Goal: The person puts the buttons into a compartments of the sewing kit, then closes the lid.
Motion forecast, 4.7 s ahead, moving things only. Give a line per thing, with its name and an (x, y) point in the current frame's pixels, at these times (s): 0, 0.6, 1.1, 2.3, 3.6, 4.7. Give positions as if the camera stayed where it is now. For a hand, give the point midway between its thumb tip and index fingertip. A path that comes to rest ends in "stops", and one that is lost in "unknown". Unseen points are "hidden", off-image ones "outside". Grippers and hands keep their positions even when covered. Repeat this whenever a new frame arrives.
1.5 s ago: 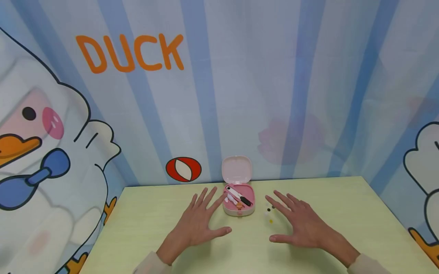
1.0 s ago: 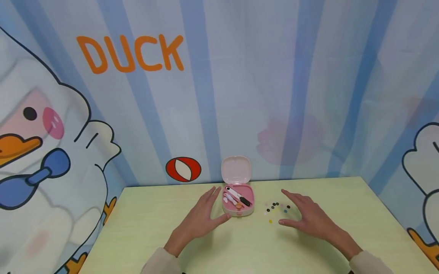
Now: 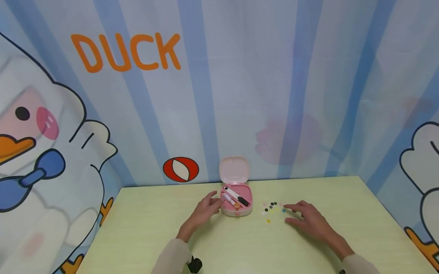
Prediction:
blue button: (283, 210) (283, 210) (284, 212) (284, 217) (275, 209) (251, 197)
right hand: (279, 206) (278, 208) (278, 209) (278, 214) (269, 205) (248, 193)

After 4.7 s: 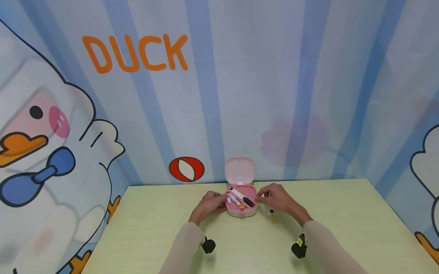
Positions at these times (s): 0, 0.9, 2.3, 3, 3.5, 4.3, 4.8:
black button: (292, 207) (292, 207) (292, 207) (293, 208) (292, 208) (290, 208) (279, 202)
right hand: (253, 194) (251, 191) (285, 203) (286, 205) (285, 205) (283, 204) (274, 198)

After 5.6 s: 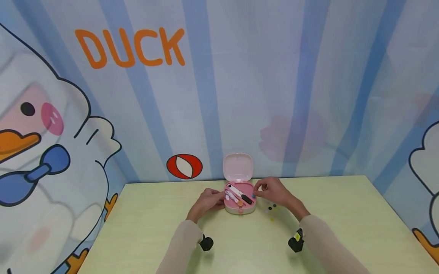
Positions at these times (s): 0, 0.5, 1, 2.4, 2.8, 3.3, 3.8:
right hand: (251, 189) (248, 189) (247, 188) (277, 195) (278, 198) stops

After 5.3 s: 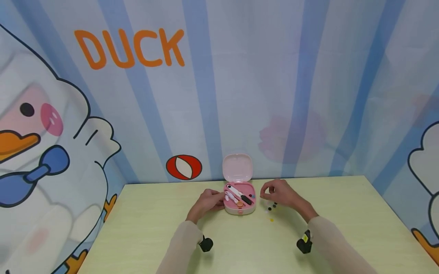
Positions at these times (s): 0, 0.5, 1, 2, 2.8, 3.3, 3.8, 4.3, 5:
pink button: (261, 196) (255, 194) (252, 194) hidden hidden hidden hidden hidden hidden
right hand: (257, 192) (250, 190) (248, 189) (249, 182) (268, 188) (273, 195) stops

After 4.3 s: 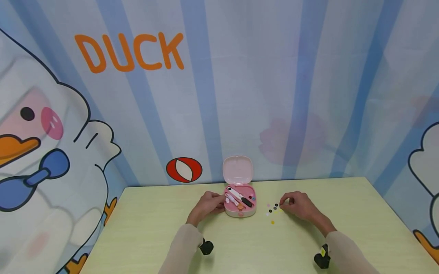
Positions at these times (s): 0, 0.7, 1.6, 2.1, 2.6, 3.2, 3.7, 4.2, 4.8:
dark green button: (280, 205) (278, 202) (259, 197) (254, 194) (250, 193) stops
right hand: (275, 200) (274, 198) (256, 192) (250, 191) (247, 190) (245, 188) (249, 186) (261, 188) (270, 197)

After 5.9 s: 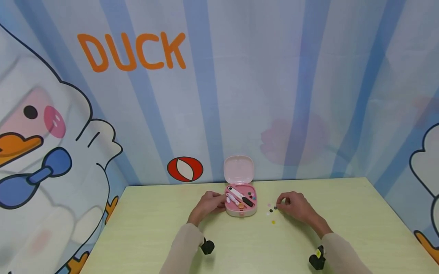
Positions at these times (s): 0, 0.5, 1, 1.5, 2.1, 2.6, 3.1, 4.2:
black button: (277, 205) (270, 200) (258, 195) (251, 193) (248, 193) stops
right hand: (272, 200) (265, 196) (254, 191) (248, 189) (244, 190) (245, 185) (257, 185) (275, 202)

